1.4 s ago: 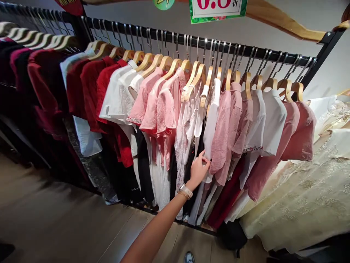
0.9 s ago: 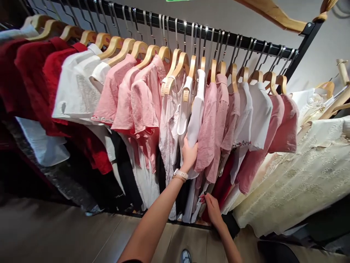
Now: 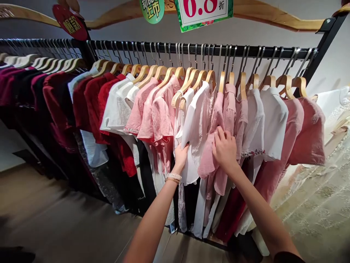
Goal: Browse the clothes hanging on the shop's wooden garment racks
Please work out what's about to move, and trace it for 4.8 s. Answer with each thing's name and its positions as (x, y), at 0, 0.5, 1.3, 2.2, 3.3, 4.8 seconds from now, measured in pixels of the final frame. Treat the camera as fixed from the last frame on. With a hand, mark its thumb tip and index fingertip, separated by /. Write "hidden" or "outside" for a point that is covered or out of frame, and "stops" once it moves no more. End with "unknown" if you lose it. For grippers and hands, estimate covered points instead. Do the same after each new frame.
dusty pink round-neck blouse: (212, 137) (214, 136) (219, 137) (206, 132) (198, 125) (215, 135)
dusty pink collared shirt: (229, 124) (229, 124) (229, 124) (234, 132) (218, 128) (231, 136)
left hand: (189, 145)/(189, 143) (191, 150)/(189, 145) (185, 156)/(183, 150) (200, 164)/(200, 159) (205, 160)/(198, 154) (201, 165)/(194, 153)
right hand: (215, 140)/(213, 133) (213, 164)/(212, 161) (215, 174)/(218, 163) (223, 181)/(229, 168) (222, 181)/(226, 169) (203, 199)/(201, 191)

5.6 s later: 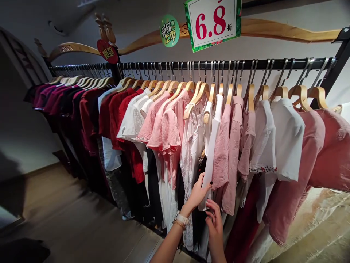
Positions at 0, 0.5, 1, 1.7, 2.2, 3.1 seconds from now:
white short-sleeved blouse: (212, 145) (217, 143) (225, 154) (210, 143) (206, 141) (208, 140)
dusty pink round-neck blouse: (222, 148) (222, 148) (222, 148) (225, 146) (229, 147) (222, 149)
left hand: (208, 180)/(209, 176) (197, 169)/(194, 164) (202, 170)/(197, 165) (207, 166)/(197, 153) (190, 165)/(186, 155) (218, 185)/(213, 170)
right hand: (207, 214)/(207, 205) (209, 187)/(214, 172) (224, 188)/(231, 176) (225, 185)/(227, 168) (220, 188)/(215, 180) (224, 193)/(226, 187)

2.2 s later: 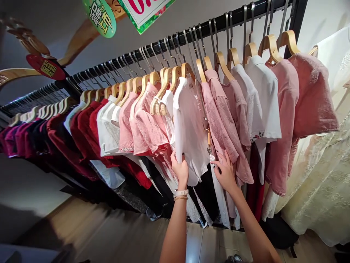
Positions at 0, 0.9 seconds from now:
dusty pink round-neck blouse: (217, 128) (209, 132)
left hand: (183, 157)/(176, 149) (213, 166)/(206, 155)
right hand: (217, 168)/(211, 163) (220, 171)/(221, 166)

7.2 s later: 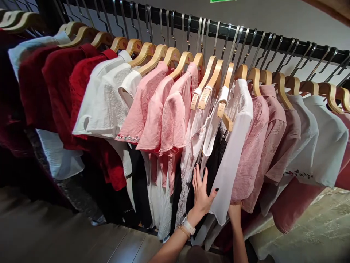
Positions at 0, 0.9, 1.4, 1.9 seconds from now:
white short-sleeved blouse: (232, 146) (216, 140) (220, 138) (219, 129)
dusty pink round-neck blouse: (250, 150) (242, 147) (238, 146) hidden
left hand: (218, 185)/(207, 166) (192, 177)/(190, 170) (213, 182)/(212, 170) (225, 189)/(210, 175)
right hand: (228, 193)/(227, 193) (231, 192)/(231, 194) (231, 193)/(230, 199) unknown

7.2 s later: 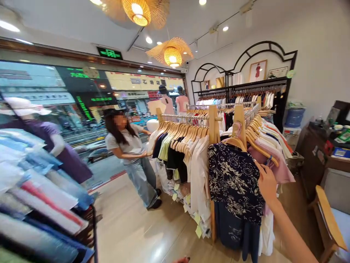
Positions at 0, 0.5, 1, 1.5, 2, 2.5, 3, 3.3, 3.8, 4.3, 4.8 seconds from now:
white long-sleeved top: (201, 175) (201, 175) (201, 175) (204, 174) (215, 164) (218, 163) (216, 165) (216, 165) (217, 165) (218, 164) (221, 161)
right hand: (261, 173)/(254, 160) (250, 163)/(250, 154) (199, 181)/(199, 174) (191, 170)/(200, 165) (196, 169)/(199, 169) (199, 171)/(201, 171) (196, 171)/(201, 167) (199, 171)/(201, 170) (200, 171)/(202, 170) (200, 171)/(202, 171) (201, 170)/(204, 171)

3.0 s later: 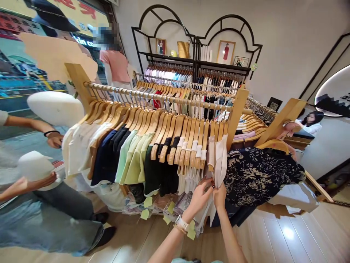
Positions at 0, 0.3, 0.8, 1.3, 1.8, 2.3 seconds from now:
white long-sleeved top: (220, 164) (220, 165) (221, 164) (221, 163) (224, 159) (226, 160)
left hand: (211, 187)/(213, 180) (202, 175)/(198, 167) (198, 170)/(200, 170) unknown
right hand: (213, 184)/(214, 176) (217, 182)/(215, 180) (218, 182)/(216, 179) (218, 182)/(217, 180) (217, 180)/(217, 179) (217, 182)/(218, 183)

